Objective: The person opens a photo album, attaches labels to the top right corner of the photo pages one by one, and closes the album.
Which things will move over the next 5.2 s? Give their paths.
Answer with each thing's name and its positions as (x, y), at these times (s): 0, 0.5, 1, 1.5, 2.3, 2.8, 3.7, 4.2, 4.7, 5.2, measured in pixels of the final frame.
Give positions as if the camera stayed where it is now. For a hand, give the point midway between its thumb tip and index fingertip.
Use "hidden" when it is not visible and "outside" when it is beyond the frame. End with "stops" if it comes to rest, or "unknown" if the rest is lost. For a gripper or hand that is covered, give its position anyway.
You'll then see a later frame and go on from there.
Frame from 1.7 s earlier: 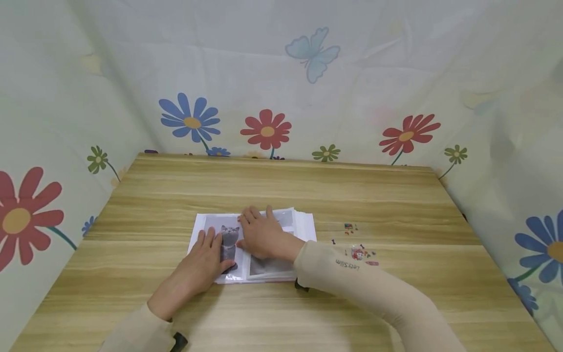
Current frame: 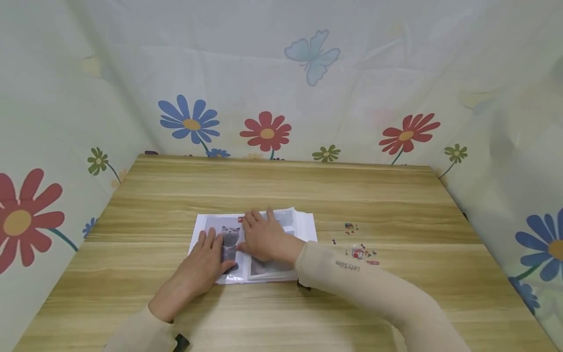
left hand: (223, 247) (223, 246) (224, 247) (223, 246) (222, 247) (229, 239) (274, 231) (305, 236) (329, 244) (331, 250)
right hand: (236, 231) (234, 233) (233, 231) (234, 231) (241, 223) (266, 214) (332, 225) (350, 240) (348, 248) (347, 250)

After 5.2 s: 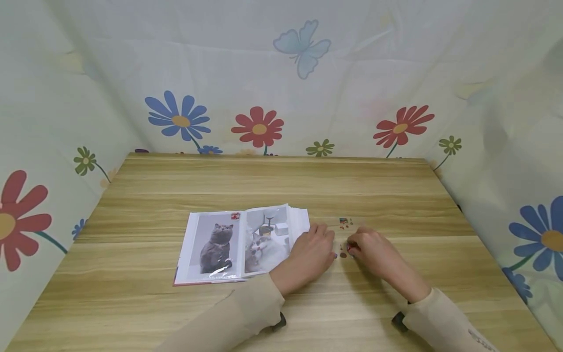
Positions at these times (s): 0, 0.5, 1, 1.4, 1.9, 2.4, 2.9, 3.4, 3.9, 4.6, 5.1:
red and white cartoon sticker: hidden hidden hidden (353, 252) (356, 254) (362, 262) (362, 269) (363, 266) (358, 249) (339, 236) (321, 228)
left hand: (325, 246) (329, 245) (333, 242) (333, 243) (333, 243) (334, 243) (334, 243) (335, 241) (321, 234) (286, 230) (266, 231)
right hand: (342, 246) (342, 246) (343, 248) (347, 247) (350, 251) (355, 260) (356, 264) (355, 261) (348, 247) (331, 232) (313, 222)

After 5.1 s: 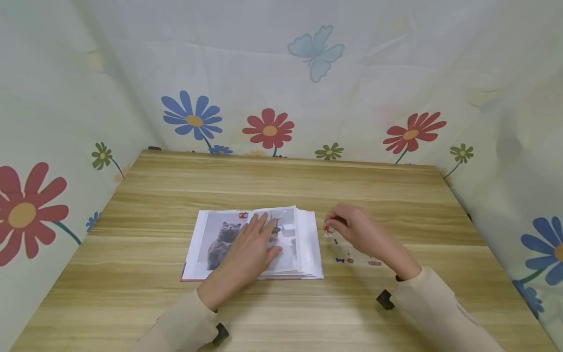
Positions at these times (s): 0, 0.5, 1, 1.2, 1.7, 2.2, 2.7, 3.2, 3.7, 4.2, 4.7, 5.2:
red and white cartoon sticker: (329, 230) (310, 221) (293, 215) (289, 214) stops
right hand: (320, 224) (303, 215) (285, 208) (281, 208) (279, 210) (279, 210) (284, 205) (283, 219) (280, 228) (279, 221) (282, 213) (282, 226)

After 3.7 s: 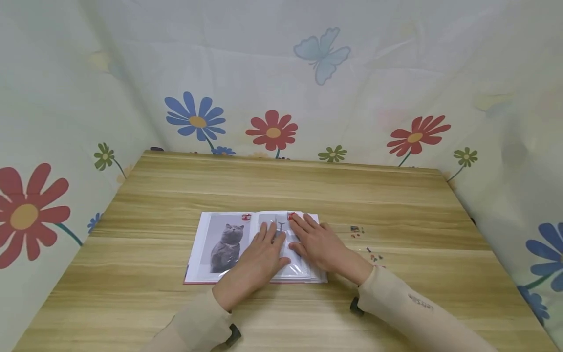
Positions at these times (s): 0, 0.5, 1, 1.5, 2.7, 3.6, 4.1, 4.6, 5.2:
right hand: (284, 231) (282, 223) (285, 215) (286, 228) (286, 216) (284, 219) (288, 224) (285, 221) (283, 232)

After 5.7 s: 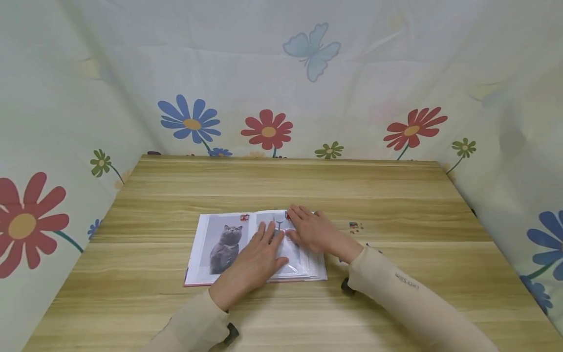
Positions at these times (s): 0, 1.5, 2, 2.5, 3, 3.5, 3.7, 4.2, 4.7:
left hand: (279, 243) (289, 256) (253, 228) (213, 207) (205, 208) (208, 214) (209, 215) (209, 216) (208, 207)
right hand: (281, 218) (296, 212) (300, 210) (301, 209) (298, 210) (296, 215) stops

